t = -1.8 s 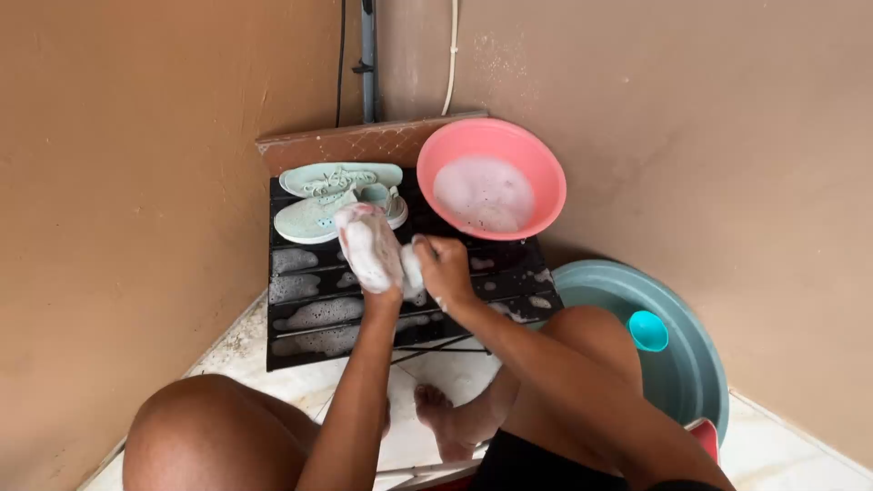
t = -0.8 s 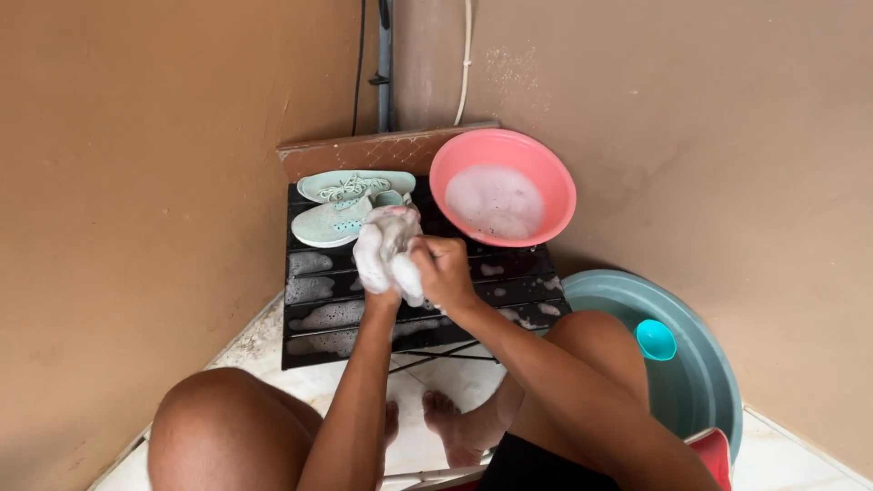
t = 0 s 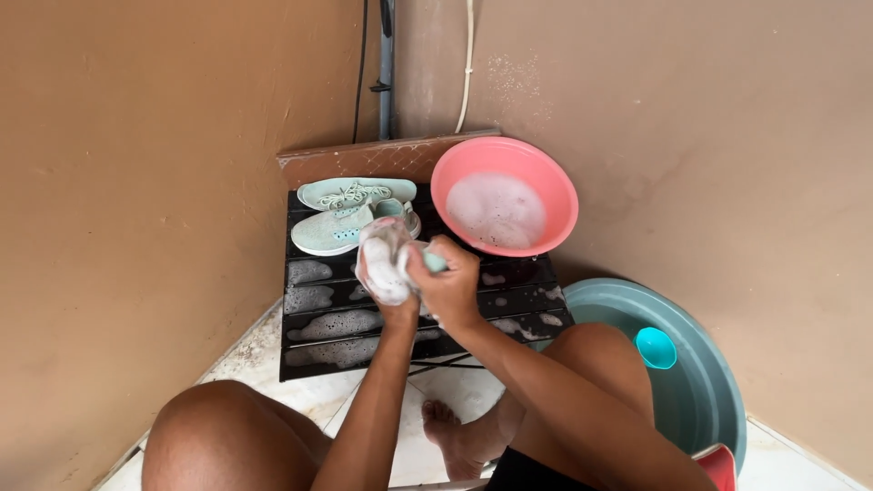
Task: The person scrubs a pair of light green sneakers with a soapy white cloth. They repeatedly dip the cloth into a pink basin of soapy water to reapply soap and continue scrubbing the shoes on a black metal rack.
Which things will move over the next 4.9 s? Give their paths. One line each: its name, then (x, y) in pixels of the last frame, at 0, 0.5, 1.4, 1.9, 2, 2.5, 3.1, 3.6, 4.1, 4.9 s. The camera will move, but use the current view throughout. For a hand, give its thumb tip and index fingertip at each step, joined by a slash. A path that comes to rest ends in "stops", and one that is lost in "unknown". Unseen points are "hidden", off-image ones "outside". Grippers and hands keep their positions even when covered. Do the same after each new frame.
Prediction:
foamy light green scrub brush: (427, 261) (434, 237) (433, 256) (427, 277) (419, 265) (411, 260) (432, 256) (427, 233) (432, 269) (430, 274)
left hand: (400, 241)/(394, 227) (395, 244)/(410, 241) (404, 240)/(409, 236) (403, 291)/(398, 249) (406, 300)/(400, 248) (397, 301)/(389, 245) (397, 288)/(388, 251) (392, 256)/(387, 263) (384, 244)/(395, 233) (378, 253)/(379, 239)
right hand: (410, 246)/(416, 270) (430, 220)/(439, 250) (448, 231)/(446, 252) (437, 249)/(435, 274) (427, 235)/(426, 263) (419, 228)/(419, 259) (434, 233)/(438, 261) (413, 223)/(429, 246) (429, 255)/(437, 280) (440, 255)/(435, 281)

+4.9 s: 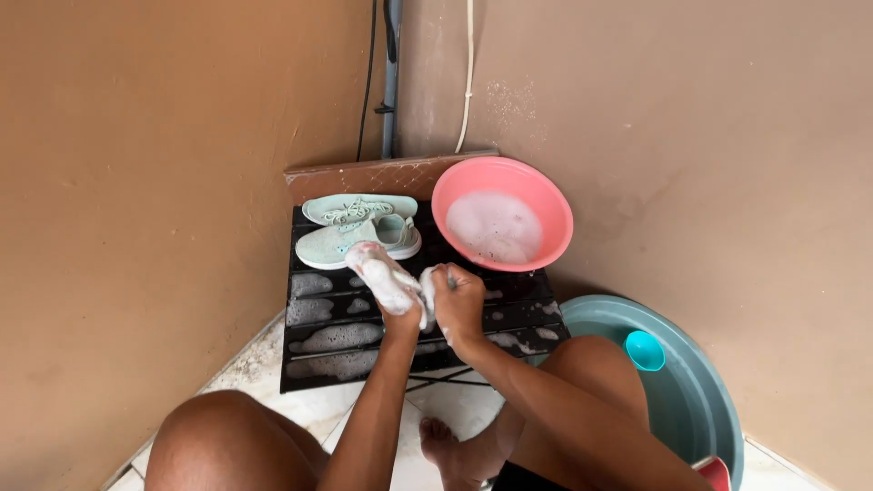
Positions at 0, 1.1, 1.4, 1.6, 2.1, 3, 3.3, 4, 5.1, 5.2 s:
soapy light green sneaker: (396, 284) (403, 278) (425, 262) (425, 258) (428, 259) (434, 274) (413, 273) (419, 278) (457, 284) (459, 287)
foamy light green scrub brush: (432, 286) (436, 262) (447, 249) (442, 270) (438, 268) (470, 239) (453, 280) (461, 275) (481, 244) (475, 253)
left hand: (383, 264)/(384, 251) (418, 264)/(389, 230) (441, 281)/(432, 228) (448, 266)/(439, 221) (466, 272)/(460, 242) (459, 279)/(422, 240) (448, 271)/(413, 241) (433, 269)/(400, 249) (481, 278)/(476, 276) (481, 285)/(473, 283)
right hand: (442, 267)/(437, 293) (423, 255)/(432, 262) (435, 261)/(455, 262) (428, 283)/(440, 281) (427, 276)/(448, 275) (467, 214)/(473, 240) (463, 246)/(452, 260) (468, 245)/(458, 264) (469, 241)/(488, 251) (460, 248)/(478, 258)

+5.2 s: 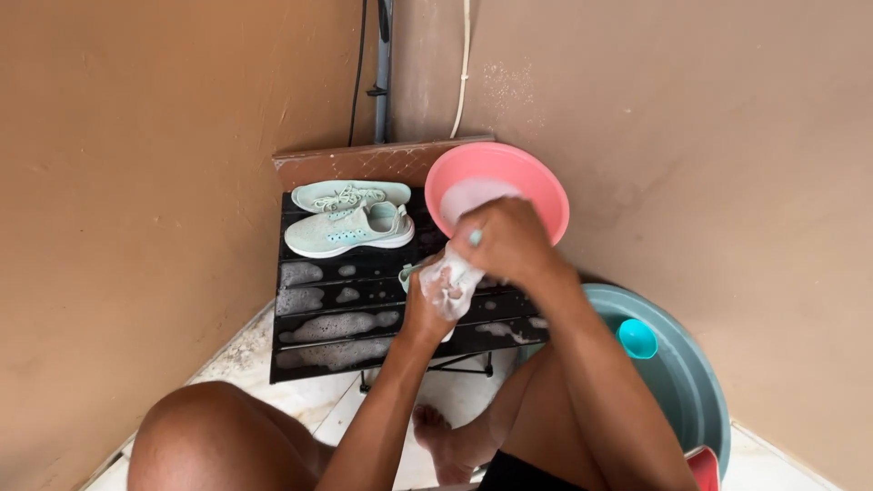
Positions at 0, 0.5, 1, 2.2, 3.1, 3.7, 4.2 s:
soapy light green sneaker: (454, 276) (430, 276) (437, 267) (424, 281) (437, 263) (434, 262) (417, 266)
foamy light green scrub brush: (471, 241) (445, 264) (461, 244) (453, 263) (465, 243) (462, 236) (438, 287)
left hand: (476, 274)/(468, 272) (471, 257)/(460, 265) (458, 264)/(448, 276) (475, 282)/(466, 298) (465, 258)/(456, 259) (454, 261)/(446, 234) (454, 269)/(443, 266)
right hand: (455, 236)/(473, 247) (423, 269)/(442, 272) (457, 229)/(471, 243) (431, 269)/(451, 271) (451, 229)/(462, 244) (460, 210)/(477, 234) (404, 278)/(429, 298)

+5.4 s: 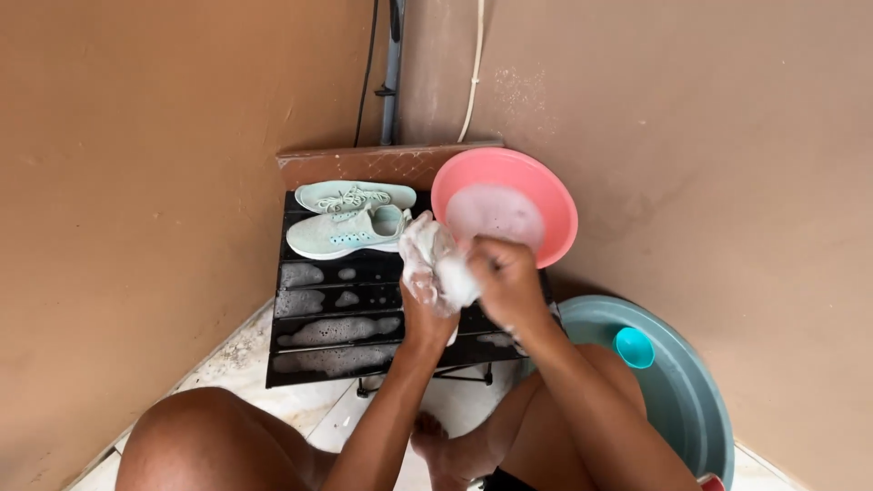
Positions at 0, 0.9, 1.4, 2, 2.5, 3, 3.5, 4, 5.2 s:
soapy light green sneaker: (434, 259) (438, 297) (434, 300) (441, 292) (436, 304) (435, 294) (414, 297) (420, 277) (401, 298)
foamy light green scrub brush: (461, 278) (480, 252) (451, 272) (471, 247) (448, 276) (456, 244) (487, 232) (467, 229) (426, 267)
left hand: (478, 282)/(467, 272) (440, 276)/(440, 254) (448, 273)/(437, 256) (460, 276)/(442, 261) (450, 275)/(439, 258) (454, 276)/(439, 262) (434, 273)/(434, 270) (432, 255)/(425, 253) (377, 259)/(373, 281)
right hand: (468, 252)/(469, 277) (470, 243)/(483, 260) (436, 248)/(441, 273) (468, 229)/(477, 248) (434, 260)/(446, 280) (459, 219)/(454, 234) (466, 228)/(485, 225) (457, 230)/(466, 229) (435, 247)/(428, 271)

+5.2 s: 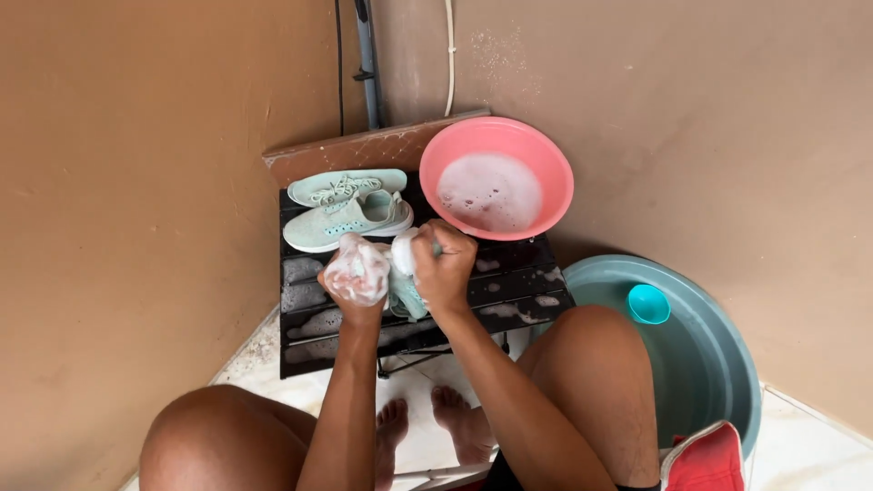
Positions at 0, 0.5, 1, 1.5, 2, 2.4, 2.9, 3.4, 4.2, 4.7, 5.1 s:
soapy light green sneaker: (398, 282) (413, 272) (412, 274) (415, 269) (413, 269) (412, 268) (417, 263) (413, 265) (402, 271) (403, 273) (394, 281)
foamy light green scrub brush: (413, 250) (442, 237) (424, 246) (441, 232) (425, 229) (423, 225) (442, 228) (428, 232) (441, 236) (427, 248) (420, 257)
left hand: (369, 247)/(368, 269) (433, 248)/(420, 258) (407, 257)/(407, 245) (406, 262)/(403, 252) (405, 253)/(405, 233) (409, 254)/(409, 234) (403, 257)/(404, 239) (403, 252)/(399, 236) (396, 249)/(394, 237) (393, 257)/(392, 250) (390, 235)/(385, 238)
right hand: (420, 228)/(415, 253) (452, 217)/(447, 242) (418, 221)/(434, 254) (440, 213)/(441, 248) (422, 205)/(435, 235) (429, 198)/(423, 235) (446, 215)/(432, 247) (427, 211)/(424, 243) (448, 209)/(451, 231) (433, 232)/(430, 254) (431, 243)/(426, 264)

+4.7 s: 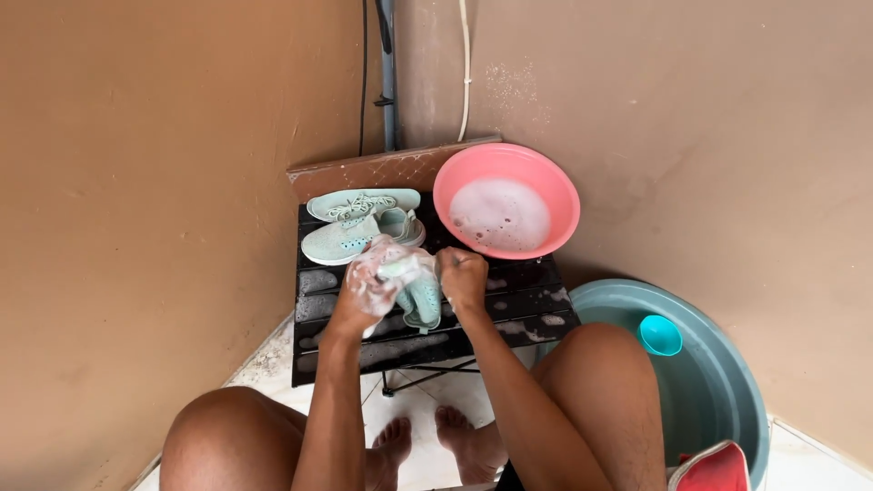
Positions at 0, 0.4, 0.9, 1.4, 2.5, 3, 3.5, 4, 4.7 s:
foamy light green scrub brush: (436, 266) (430, 275) (434, 272) (430, 278) (429, 279) (439, 262) (439, 247) (444, 255) (429, 253)
left hand: (407, 272)/(406, 265) (403, 251)/(398, 254) (382, 253)/(381, 249) (387, 238)/(380, 262) (384, 239)/(380, 265) (402, 245)/(383, 254) (417, 257)/(410, 246) (414, 261)/(413, 251) (413, 265)/(410, 259)
right hand: (443, 251)/(440, 272) (441, 261)/(436, 282) (445, 254)/(440, 269) (438, 265)/(432, 283) (440, 264)/(431, 285) (451, 244)/(442, 254) (449, 225)/(432, 250) (457, 238)/(447, 260) (429, 234)/(434, 260)

